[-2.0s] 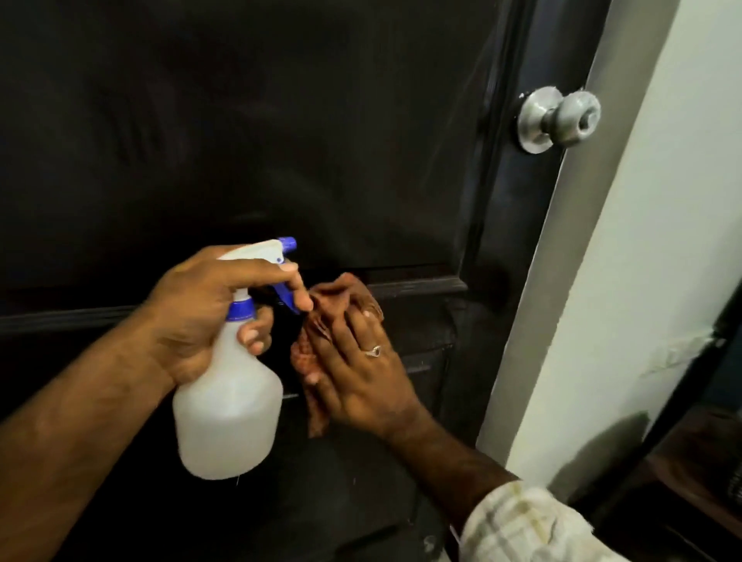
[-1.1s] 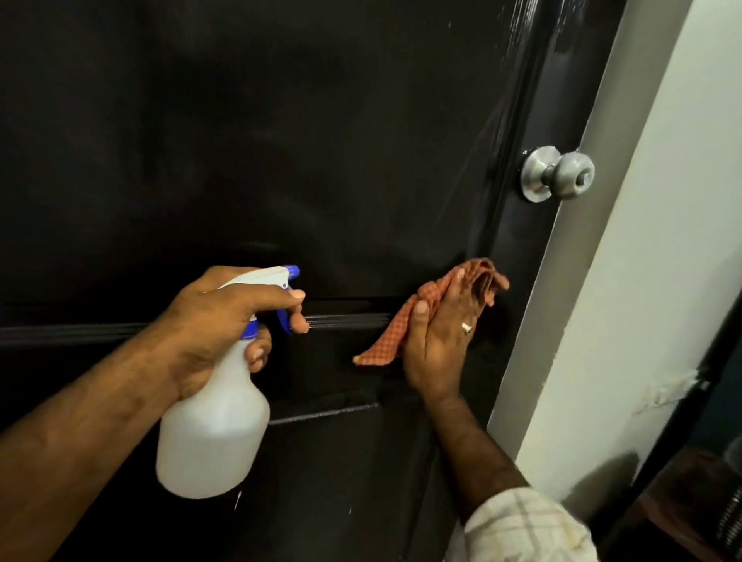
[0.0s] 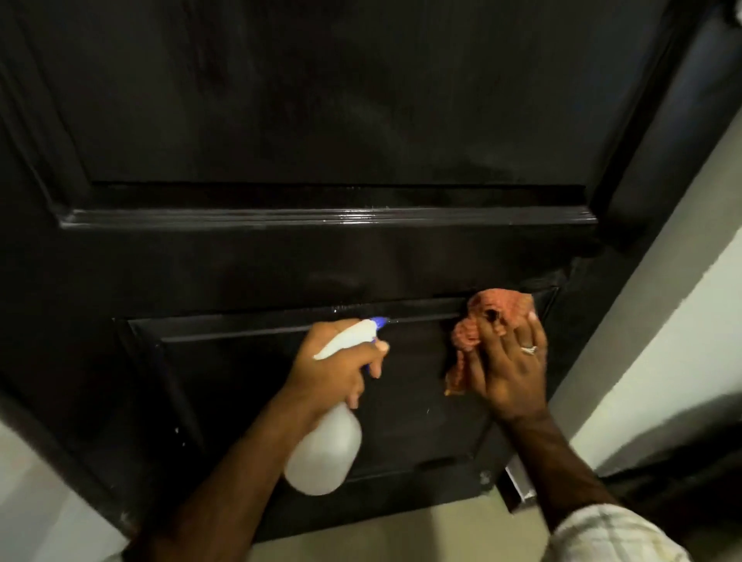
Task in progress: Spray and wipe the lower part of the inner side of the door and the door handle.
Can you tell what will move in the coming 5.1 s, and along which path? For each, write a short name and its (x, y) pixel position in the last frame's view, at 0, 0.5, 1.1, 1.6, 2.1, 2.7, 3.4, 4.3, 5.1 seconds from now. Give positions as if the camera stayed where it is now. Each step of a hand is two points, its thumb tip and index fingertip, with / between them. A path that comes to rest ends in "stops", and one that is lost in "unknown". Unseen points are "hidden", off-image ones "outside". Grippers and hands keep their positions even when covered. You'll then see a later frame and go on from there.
white spray bottle with blue nozzle: (328, 429) (339, 437) (329, 459) (111, 516) (59, 549) (61, 513) outside outside outside
orange checkered cloth: (487, 319) (423, 320) (472, 315) (296, 337) (191, 333) (181, 301) (147, 417) (99, 447) (134, 454)
left hand: (384, 345)/(374, 363) (399, 358)/(383, 362) (355, 372)/(358, 375) (133, 404)/(148, 408) (66, 445)/(80, 451) (77, 434)/(72, 427) outside outside outside
right hand: (475, 339)/(484, 308) (393, 359)/(396, 324) (454, 324)/(489, 303) (297, 373)/(290, 332) (189, 385)/(173, 348) (160, 365)/(157, 319) (173, 479)/(126, 442) (149, 497)/(79, 459) (152, 517)/(118, 488)

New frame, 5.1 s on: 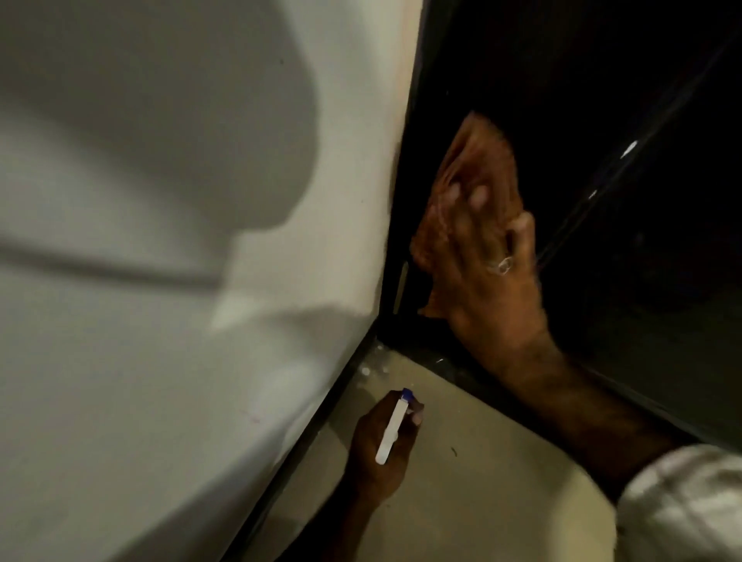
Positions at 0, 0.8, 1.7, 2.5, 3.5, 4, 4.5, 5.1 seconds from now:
white spray bottle with blue nozzle: (392, 431) (395, 430) (452, 457) (552, 558) (515, 448) (544, 460) (574, 473) (612, 480)
orange checkered cloth: (470, 191) (428, 306) (544, 344) (550, 351) (569, 443) (576, 447) (618, 473) outside
left hand: (419, 417)/(420, 399) (424, 415)/(425, 412) (478, 451)/(482, 436) outside/(589, 545) (552, 445)/(536, 437) unknown
right hand: (439, 287)/(442, 220) (446, 350)/(429, 313) (533, 407)/(530, 367) (578, 416)/(571, 377) (599, 463)/(572, 440) (590, 443)/(575, 442) (668, 476)/(636, 467) outside

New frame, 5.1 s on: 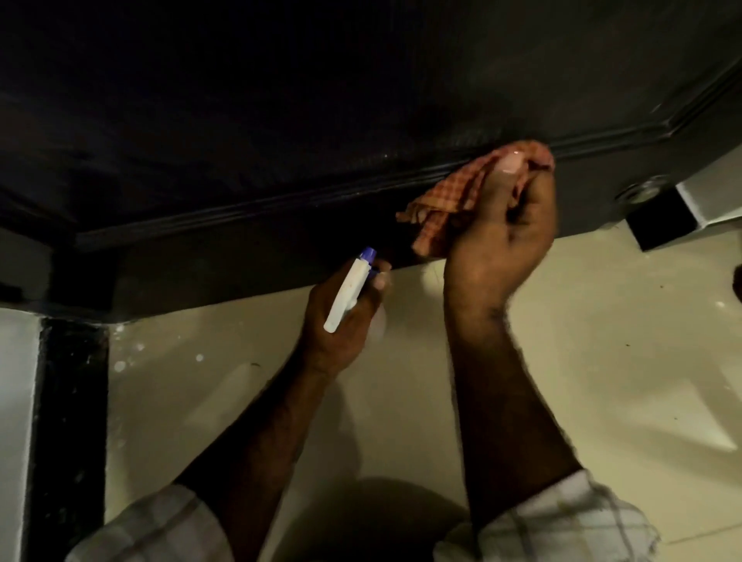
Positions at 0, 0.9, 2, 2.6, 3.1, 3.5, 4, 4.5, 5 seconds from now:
white spray bottle with blue nozzle: (349, 293) (420, 259) (516, 257) (561, 269) (497, 282) (543, 254) (633, 179) outside hidden
orange checkered cloth: (470, 189) (543, 187) (591, 228) (584, 193) (680, 129) outside outside outside hidden
left hand: (378, 276)/(378, 273) (456, 248)/(457, 243) (552, 241)/(544, 247) (638, 150)/(622, 179) (606, 148)/(588, 176) (710, 125)/(666, 167) outside unknown
right hand: (509, 169)/(494, 167) (559, 193)/(561, 178) (582, 240)/(571, 236) (591, 216)/(590, 192) (695, 138)/(729, 110) outside outside outside unknown

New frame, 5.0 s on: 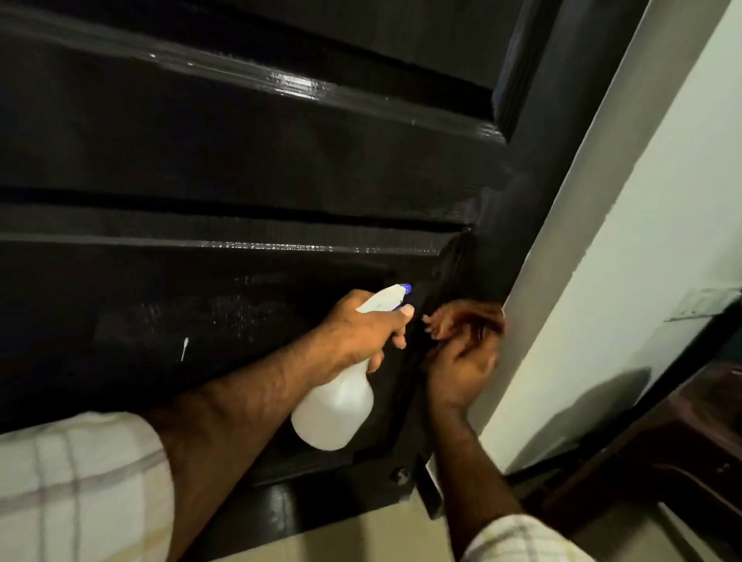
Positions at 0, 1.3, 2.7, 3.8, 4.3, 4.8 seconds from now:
white spray bottle with blue nozzle: (340, 394) (228, 402) outside outside outside outside
orange checkered cloth: (464, 317) (458, 245) (140, 290) outside outside (101, 427)
left hand: (407, 308)/(399, 325) (303, 306)/(292, 299) (34, 415)/(40, 420) outside outside outside
right hand: (461, 329)/(472, 324) (454, 256)/(458, 243) (154, 313)/(135, 291) outside (16, 313)/outside (115, 431)/(75, 406)

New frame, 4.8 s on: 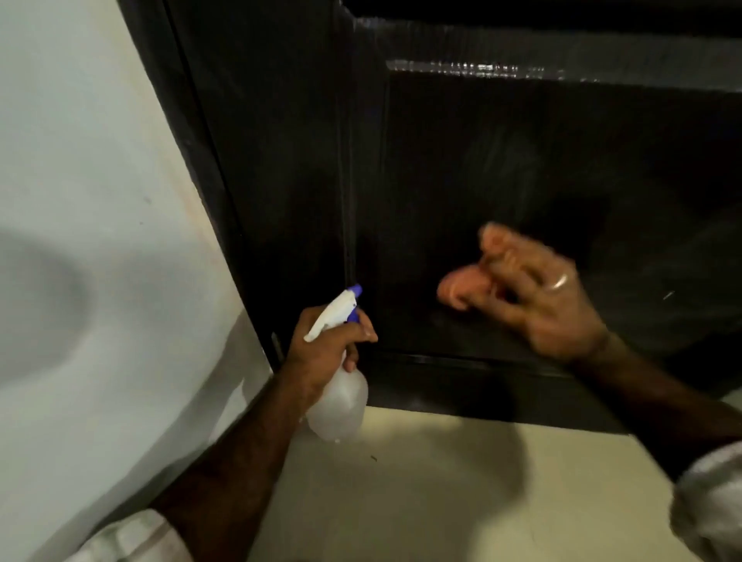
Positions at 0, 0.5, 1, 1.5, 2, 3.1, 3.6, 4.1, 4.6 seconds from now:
white spray bottle with blue nozzle: (339, 390) (353, 400) (375, 379) (445, 374) (492, 348) (518, 376) (513, 375) (497, 377) (523, 387)
orange checkered cloth: (473, 278) (481, 350) (435, 372) (539, 267) (725, 145) (580, 361) (619, 344) (585, 373) (530, 366)
left hand: (362, 331)/(364, 333) (380, 345)/(378, 337) (390, 330)/(398, 326) (474, 319)/(472, 328) (530, 286)/(532, 294) (569, 318)/(568, 324) (564, 318)/(557, 323) (544, 322)/(541, 326) (583, 341)/(572, 340)
right hand: (476, 285)/(461, 255) (489, 354)/(469, 334) (446, 376)/(427, 357) (542, 283)/(548, 273) outside (575, 375)/(577, 350) (616, 358)/(657, 333) (611, 371)/(606, 371) (523, 376)/(530, 368)

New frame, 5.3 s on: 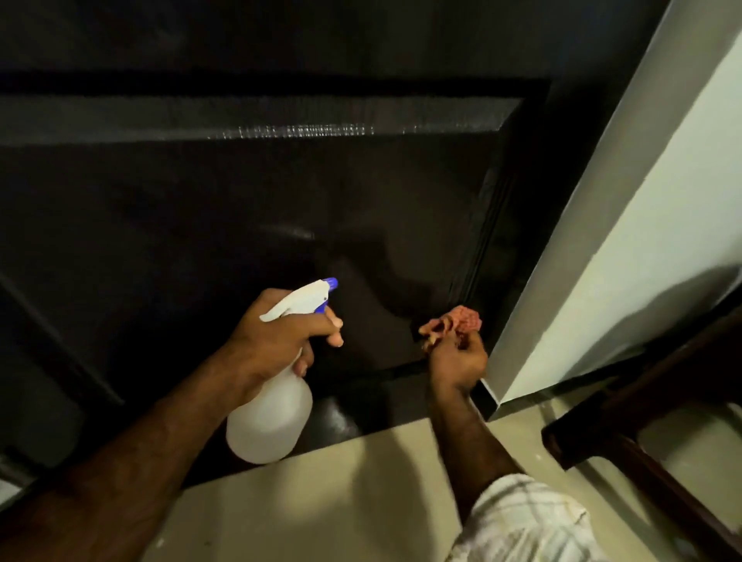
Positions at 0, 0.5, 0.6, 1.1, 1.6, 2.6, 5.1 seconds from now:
white spray bottle with blue nozzle: (275, 400) (261, 360) (246, 376) (207, 327) (145, 381) (556, 42) hidden
orange checkered cloth: (452, 324) (447, 198) (449, 289) (512, 96) (374, 334) (643, 74) hidden
dark paneled door with silver knob: (290, 162) (290, 162) (290, 162) (290, 162) (290, 162) (290, 162) outside
left hand: (337, 319)/(335, 326) (321, 249)/(319, 261) (307, 263)/(305, 275) (270, 193)/(274, 205) (209, 271)/(223, 284) outside unknown
right hand: (447, 328)/(455, 325) (451, 222)/(469, 190) (447, 298)/(459, 285) (512, 128)/(517, 120) (377, 345)/(373, 318) (658, 86)/(679, 51) unknown

